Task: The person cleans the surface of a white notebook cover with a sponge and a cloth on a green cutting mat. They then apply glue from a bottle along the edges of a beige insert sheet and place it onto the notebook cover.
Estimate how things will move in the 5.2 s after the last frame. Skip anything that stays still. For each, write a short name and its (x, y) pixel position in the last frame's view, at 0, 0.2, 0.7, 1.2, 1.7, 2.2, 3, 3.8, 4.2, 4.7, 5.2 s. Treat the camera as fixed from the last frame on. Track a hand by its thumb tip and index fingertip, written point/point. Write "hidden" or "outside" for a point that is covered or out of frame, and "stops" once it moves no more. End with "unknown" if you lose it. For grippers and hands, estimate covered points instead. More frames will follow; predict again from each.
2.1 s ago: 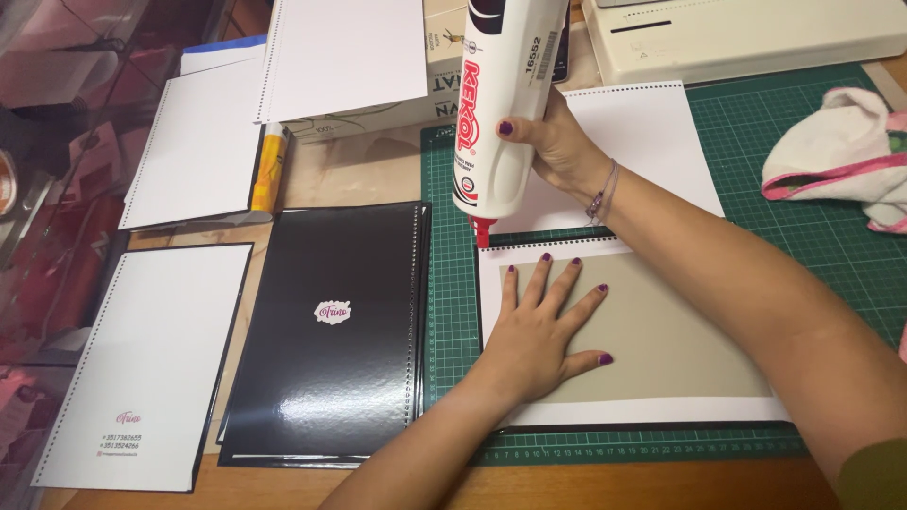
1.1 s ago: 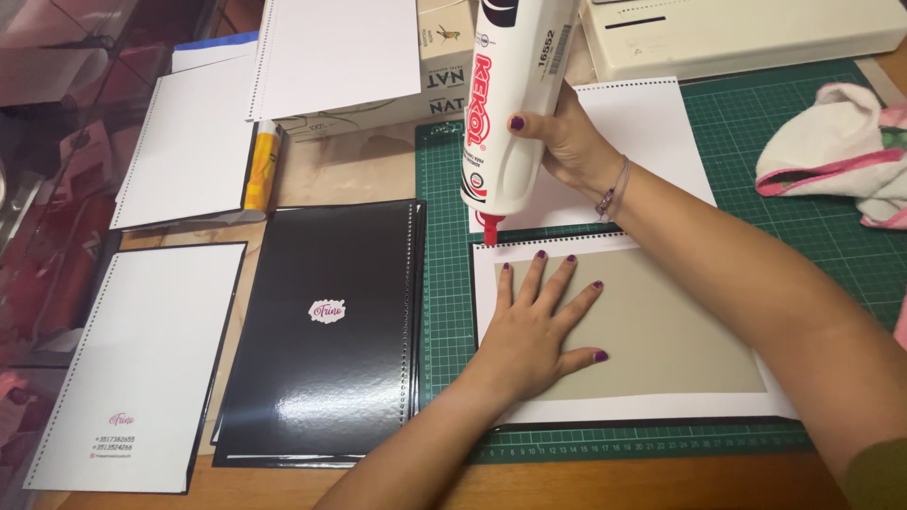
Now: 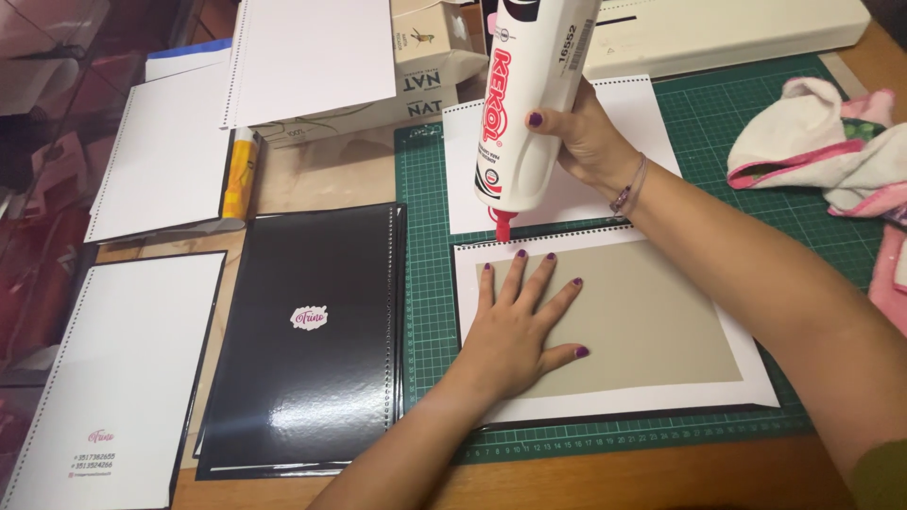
white glue bottle with red nozzle: (534, 79) (545, 79) (575, 75) (605, 70) (632, 64) (668, 62) (721, 60) (754, 56) (787, 58) (816, 57) (841, 57)
right hand: (527, 119)/(513, 64) (535, 117)/(523, 68) (566, 114)/(555, 62) (596, 111)/(586, 57) (620, 107)/(612, 50) (653, 105)/(643, 47) (700, 100)/(696, 41) (749, 95)/(745, 35) (776, 93)/(778, 34) (811, 91)/(816, 34) (835, 88)/(846, 31)

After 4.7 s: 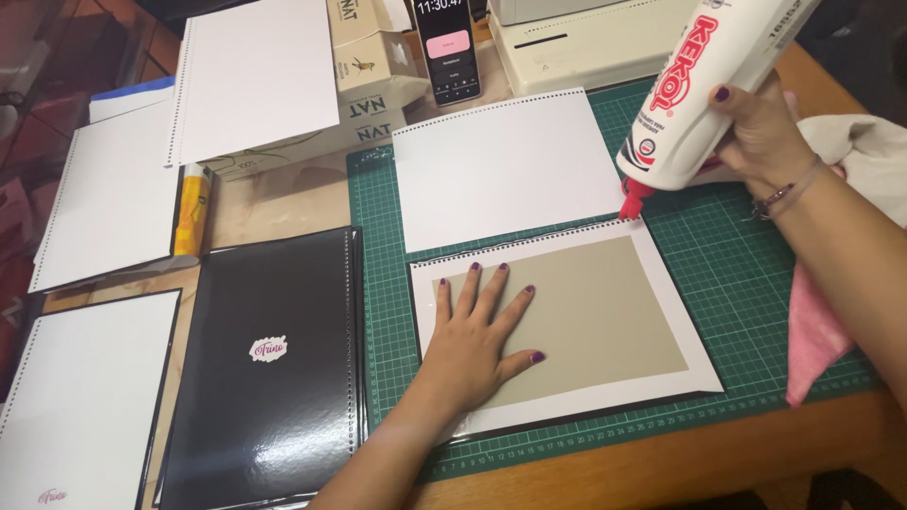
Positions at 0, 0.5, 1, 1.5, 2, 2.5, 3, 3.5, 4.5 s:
white glue bottle with red nozzle: (714, 62) (735, 61) (742, 59) (583, 65) (434, 118) (441, 117) (459, 113) (522, 100) (652, 83)
right hand: (712, 93)/(713, 42) (732, 89)/(738, 38) (739, 88)/(746, 32) (584, 92)/(591, 56) (413, 161)/(421, 108) (418, 155)/(437, 111) (435, 150)/(451, 107) (498, 135)/(515, 90) (632, 109)/(651, 73)

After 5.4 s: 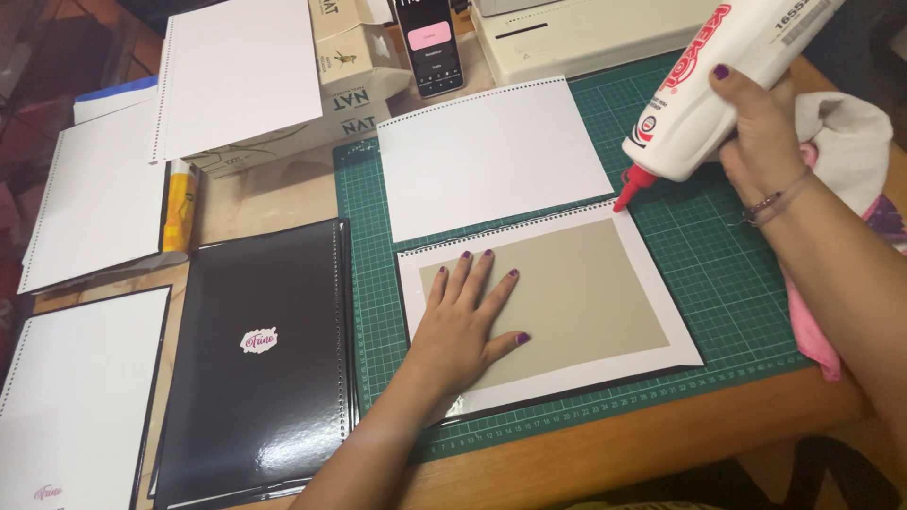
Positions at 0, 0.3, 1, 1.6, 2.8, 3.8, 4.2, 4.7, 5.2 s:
white glue bottle with red nozzle: (726, 57) (744, 62) (774, 97) (796, 127) (815, 177) (706, 192) (583, 221) (486, 281) (485, 282)
left hand: (525, 334)/(514, 274) (525, 334)/(514, 274) (523, 333)/(512, 272) (521, 333)/(513, 272) (520, 332)/(512, 273) (519, 328)/(510, 273) (499, 354)/(505, 269) (462, 379)/(430, 291) (462, 373)/(427, 291)
right hand: (717, 74)/(742, 48) (726, 79)/(744, 40) (752, 116)/(782, 69) (770, 155)/(791, 101) (793, 209)/(802, 147) (672, 209)/(680, 157) (527, 265)/(564, 200) (416, 336)/(474, 246) (420, 335)/(472, 251)

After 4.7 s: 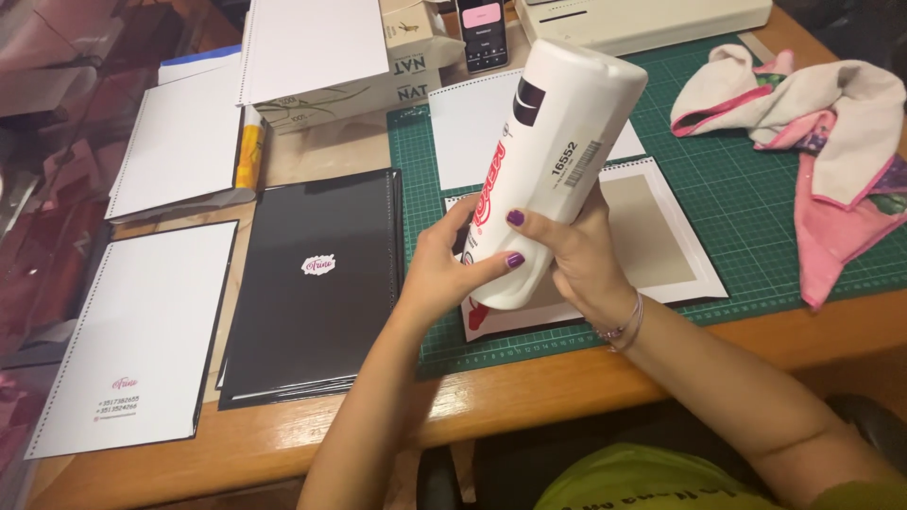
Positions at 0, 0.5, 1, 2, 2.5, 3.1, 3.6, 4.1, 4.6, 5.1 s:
white glue bottle with red nozzle: (550, 173) (547, 179) (581, 173) (740, 147) (834, 133) (860, 95) (552, 85) (460, 149) (453, 143) (457, 104)
left hand: (523, 261)/(495, 195) (520, 262)/(490, 199) (551, 252)/(524, 190) (689, 231)/(664, 165) (767, 221)/(737, 155) (792, 188)/(760, 122) (537, 161)/(519, 120) (477, 208)/(432, 175) (469, 200)/(423, 162) (460, 166)/(437, 128)
right hand: (494, 206)/(540, 145) (494, 212)/(537, 155) (524, 203)/(570, 148) (675, 176)/(723, 131) (757, 162)/(823, 114) (800, 136)/(854, 69) (531, 117)/(536, 76) (424, 169)/(450, 132) (418, 172)/(441, 125) (447, 134)/(444, 94)

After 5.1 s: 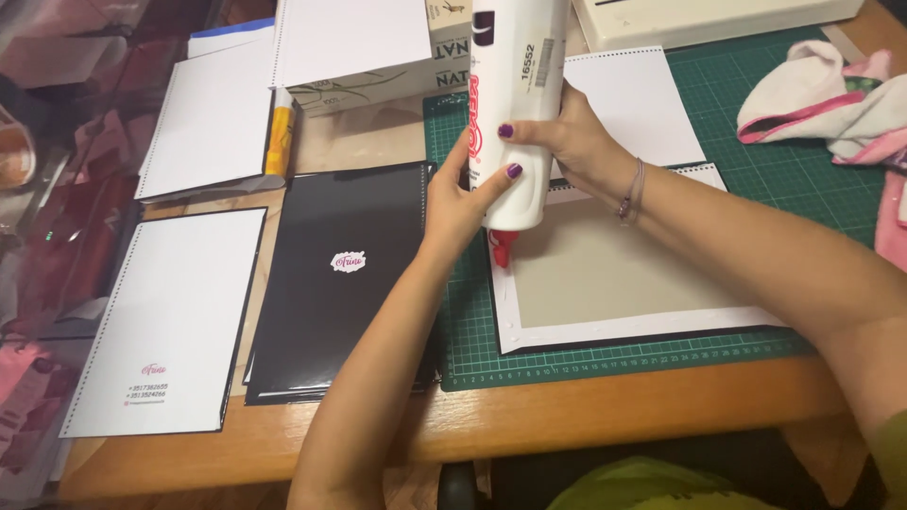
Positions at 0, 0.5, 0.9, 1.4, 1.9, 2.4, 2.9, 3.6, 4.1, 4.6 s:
white glue bottle with red nozzle: (516, 99) (516, 2) outside outside outside outside outside outside stops
left hand: (513, 168)/(488, 122) (512, 128)/(489, 80) (514, 118)/(485, 66) (534, 85)/(527, 49) (645, 119)/(640, 20) (748, 66)/outside outside (666, 57)/(624, 29) (506, 182)/(486, 163) (501, 200)/(481, 170)
right hand: (502, 133)/(500, 85) (502, 92)/(502, 51) (504, 81)/(515, 26) (558, 37)/(562, 11) outside outside outside/(738, 5) (720, 45)/(725, 22) (757, 146)/(753, 123) (757, 151)/(764, 109)

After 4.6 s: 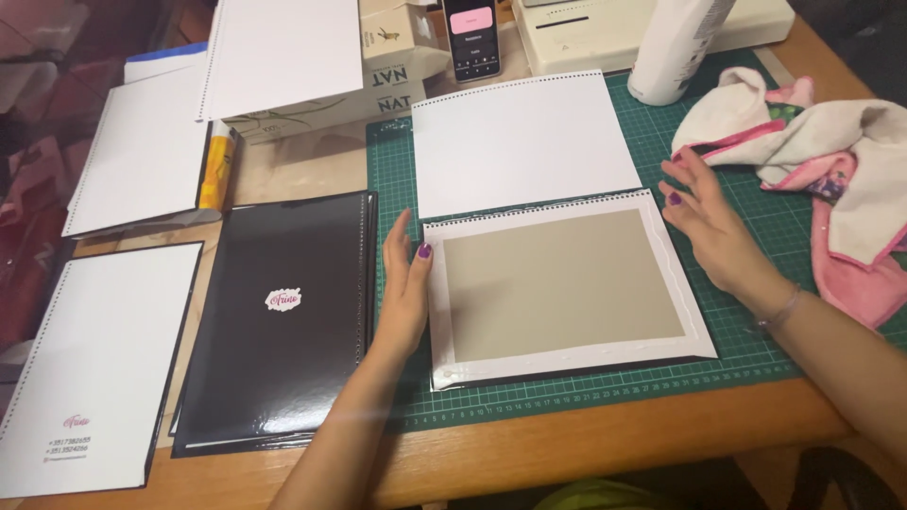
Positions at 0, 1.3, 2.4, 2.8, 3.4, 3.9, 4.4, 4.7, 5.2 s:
notebook cover with beige panel and white border: (561, 285) (572, 253) (494, 166) (507, 203) (513, 206) (513, 207) (511, 206) (509, 204) (502, 203)
left hand: (420, 251)/(405, 216) (342, 233)/(383, 212) (449, 213)/(398, 167) (453, 229)/(414, 170) (455, 230)/(417, 170) (455, 231)/(421, 170) (454, 230)/(421, 168) (451, 230)/(418, 168) (446, 226)/(408, 169)
right hand: (675, 196)/(683, 151) (697, 188)/(692, 139) (698, 86)/(679, 66) (635, 94)/(601, 42) (645, 88)/(608, 41) (643, 93)/(608, 44) (646, 96)/(602, 66) (648, 102)/(603, 87) (616, 156)/(568, 149)

